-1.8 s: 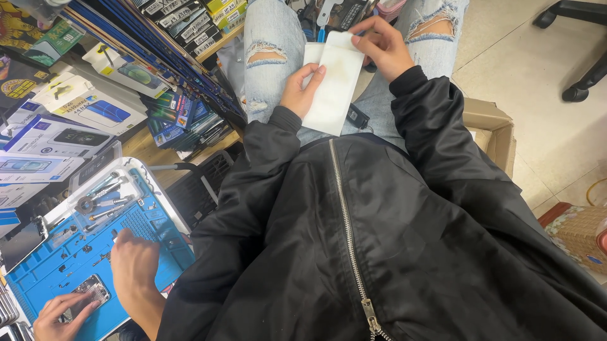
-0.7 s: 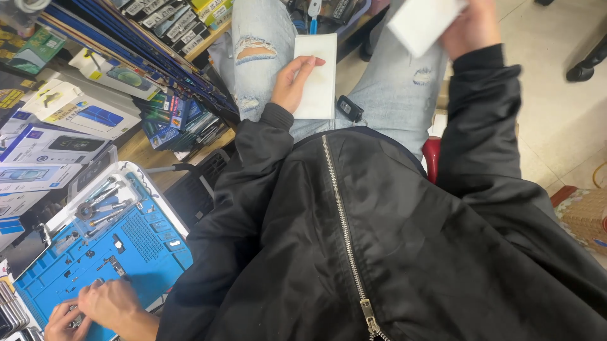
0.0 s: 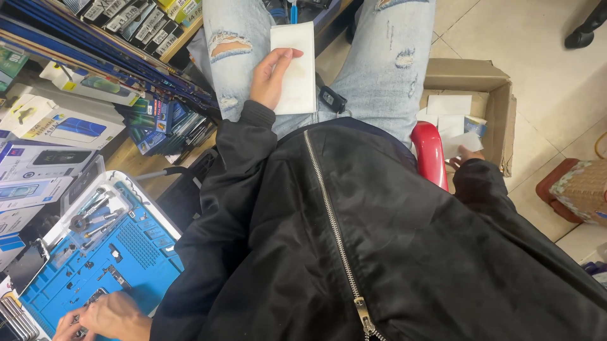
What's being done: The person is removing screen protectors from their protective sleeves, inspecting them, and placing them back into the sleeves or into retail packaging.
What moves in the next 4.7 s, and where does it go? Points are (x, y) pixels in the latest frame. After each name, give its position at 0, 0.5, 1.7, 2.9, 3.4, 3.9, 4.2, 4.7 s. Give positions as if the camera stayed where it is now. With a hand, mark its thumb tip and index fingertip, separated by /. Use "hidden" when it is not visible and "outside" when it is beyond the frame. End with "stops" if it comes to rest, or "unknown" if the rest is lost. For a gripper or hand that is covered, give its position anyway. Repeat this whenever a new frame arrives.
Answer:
white paper sleeve: (294, 69) (302, 68) (303, 49) (308, 49) (295, 38) (296, 55) (296, 58) (290, 57)
screen protector with gold logo backing: hidden hidden hidden outside outside (314, 12) (307, 11) (294, 14)
left hand: (289, 51)/(302, 56) (296, 62)/(305, 52) (302, 51)/(280, 20) (305, 61)/(301, 47) (280, 44)/(289, 41) (290, 50)/(300, 47) (286, 48)/(296, 46) (279, 41)/(288, 45)
right hand: (462, 145)/(463, 148) (486, 100)/(508, 97) (318, 5)/outside outside outside outside (317, 6)/outside (302, 47)/(284, 38)

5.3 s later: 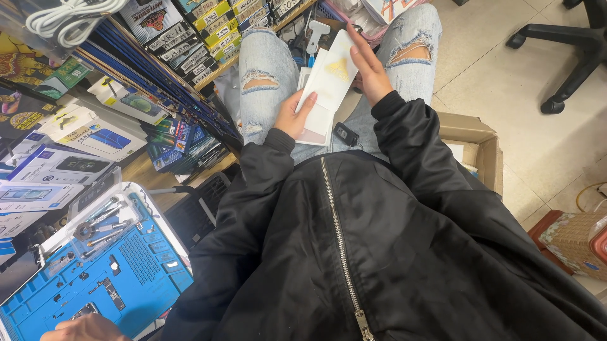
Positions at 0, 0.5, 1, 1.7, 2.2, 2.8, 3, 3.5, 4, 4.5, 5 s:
screen protector with gold logo backing: (332, 71) (327, 65) (333, 70) (327, 63) (329, 64) (323, 61) (323, 61) (331, 67) (330, 67) (335, 73) (325, 63)
left hand: (317, 93)/(321, 91) (309, 90)/(315, 86) (313, 94)/(320, 91) (308, 87)/(313, 84) (308, 90)/(314, 85) (307, 84)/(311, 85) (308, 84)/(312, 84) (311, 93)/(317, 87) (311, 93)/(317, 87) (318, 92)/(322, 94) (308, 86)/(314, 87)
right hand: (354, 46)/(350, 26) (323, 91)/(304, 84) (348, 50)/(342, 31) (331, 71)/(319, 79) (348, 52)/(350, 25) (329, 77)/(321, 86) (328, 77)/(322, 91) (346, 54)/(343, 34) (326, 87)/(312, 71) (345, 54)/(348, 29) (324, 85)/(313, 82)

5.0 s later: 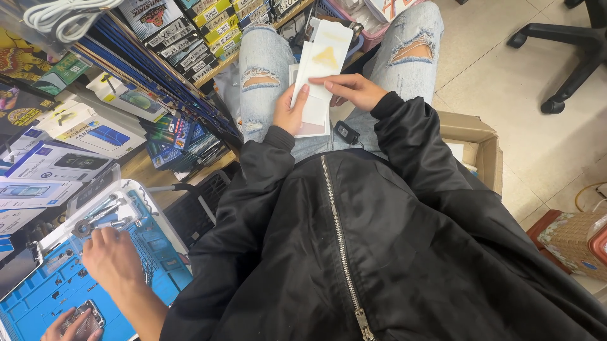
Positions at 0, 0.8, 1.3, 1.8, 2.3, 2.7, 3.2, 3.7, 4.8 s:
white paper sleeve: (314, 99) (317, 100) (321, 105) (323, 117) (323, 115) (322, 117) (322, 117) (320, 118) (324, 107)
screen protector with gold logo backing: (326, 61) (331, 61) (341, 63) (348, 55) (352, 44) (348, 53) (339, 63) (334, 73) hidden
translucent-front protector sleeve: (311, 129) (313, 132) (312, 133) (303, 82) (304, 79) stops
left hand: (309, 83)/(315, 85) (310, 89)/(315, 83) (313, 88)/(321, 84) (315, 91)/(321, 95) (317, 93)/(321, 100) (316, 91)/(319, 102) (317, 92)/(318, 103) (316, 92)/(318, 102) (316, 92)/(316, 97)
right hand: (324, 83)/(313, 80) (349, 51)/(367, 21) (344, 60)/(339, 55) (355, 50)/(352, 43) (359, 45)/(359, 40) (353, 50)/(351, 45) (340, 65)/(337, 58) (349, 57)/(345, 47) (333, 74)/(333, 77)

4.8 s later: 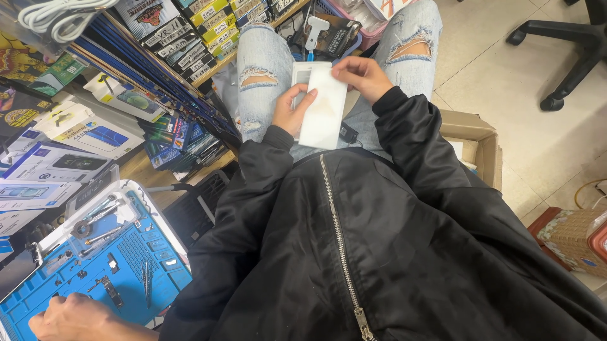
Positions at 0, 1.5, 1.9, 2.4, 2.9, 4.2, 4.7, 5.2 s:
white paper sleeve: (323, 106) (450, 189) (449, 184) hidden hidden hidden hidden hidden
translucent-front protector sleeve: (302, 76) (315, 101) (316, 100) (314, 101) (316, 102) (324, 93) (327, 89) (331, 87)
white-bordered glass screen protector: hidden (315, 101) (316, 100) (314, 101) (316, 104) (324, 93) (327, 90) (331, 87)
left hand: (315, 91)/(315, 96) (313, 86)/(321, 88) (314, 88)/(321, 87) (311, 95)/(315, 86) (317, 96)/(313, 81) (321, 100)/(318, 86) stops
right hand: (332, 73)/(332, 76) (450, 189)/(455, 191) (457, 192)/(461, 193) (506, 68)/(510, 68) (332, 60)/(335, 61) (337, 59)/(335, 66) (341, 56)/(338, 60) (352, 44)/(352, 51)

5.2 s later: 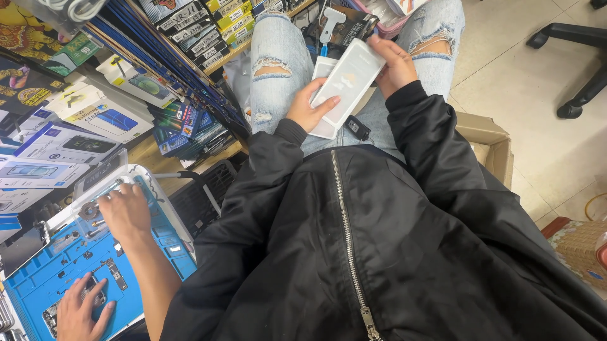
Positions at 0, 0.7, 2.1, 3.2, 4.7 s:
translucent-front protector sleeve: (347, 82) (340, 82) (336, 94) (344, 77) (339, 82)
white-backed sleeved screen protector: (322, 71) (317, 73) hidden (320, 66) (329, 61)
left hand: (338, 97)/(337, 83) (332, 92)/(320, 60) (323, 95)/(332, 94) (326, 86)/(327, 77) (325, 82)/(349, 90)
right hand: (372, 39)/(372, 46) (355, 55)/(352, 54) (348, 63)/(350, 56) (371, 40)/(371, 43) (360, 50)/(356, 53)

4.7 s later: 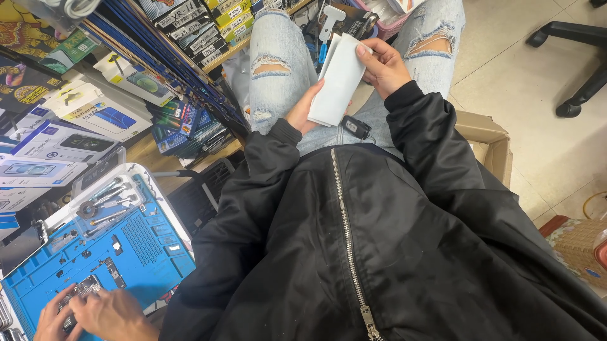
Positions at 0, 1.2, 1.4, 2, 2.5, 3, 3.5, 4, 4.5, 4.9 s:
translucent-front protector sleeve: (339, 81) (338, 88) (344, 85) (349, 77) (347, 77) (350, 76) (349, 86) (343, 83) (325, 68) (334, 77)
white-bordered glass screen protector: hidden (339, 89) (344, 86) (349, 78) (347, 77) (351, 75) (361, 64) (370, 47) (410, 45) (372, 64)
white-backed sleeved screen protector: (328, 59) (323, 70) (322, 72) (326, 71) (325, 67) (327, 68) (329, 71) (326, 65) (325, 99) (325, 123)
left hand: (324, 80)/(349, 88) (328, 87)/(334, 78) (324, 83)/(332, 73) (341, 98)/(342, 81) (338, 96)/(340, 82) (339, 98)/(343, 87) (339, 97)/(344, 92) (330, 89)/(336, 86) (314, 77)/(318, 72) (326, 84)/(333, 86)
right hand: (360, 48)/(356, 51) (352, 54)/(351, 52) (357, 49)/(356, 48) (367, 39)/(367, 42) (369, 40)/(375, 54) (375, 43)/(376, 49) (386, 29)/(379, 34) (385, 29)/(382, 24) (439, 16)/(405, 19) (392, 32)/(380, 40)

